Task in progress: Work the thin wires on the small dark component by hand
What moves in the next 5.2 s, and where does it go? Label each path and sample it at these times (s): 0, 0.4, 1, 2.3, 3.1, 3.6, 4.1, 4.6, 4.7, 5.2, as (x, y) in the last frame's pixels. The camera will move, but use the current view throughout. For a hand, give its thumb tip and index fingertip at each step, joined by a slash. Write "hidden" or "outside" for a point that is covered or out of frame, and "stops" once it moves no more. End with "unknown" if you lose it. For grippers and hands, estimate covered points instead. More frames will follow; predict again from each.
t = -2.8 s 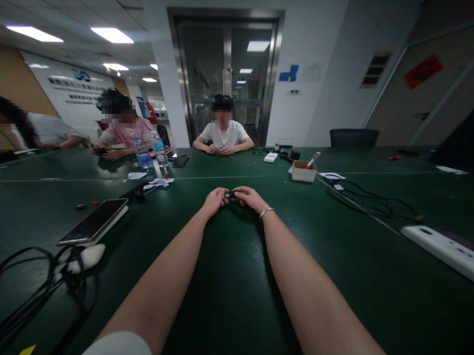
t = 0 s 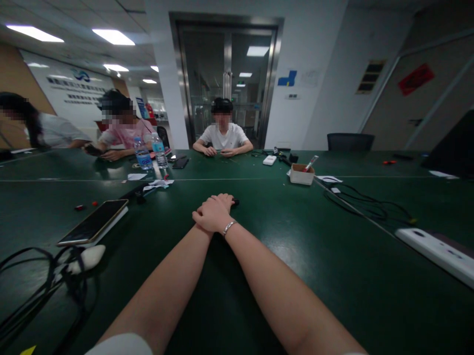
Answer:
right hand: (197, 212)/(204, 210) (214, 199)/(219, 202) (230, 195)/(230, 195) stops

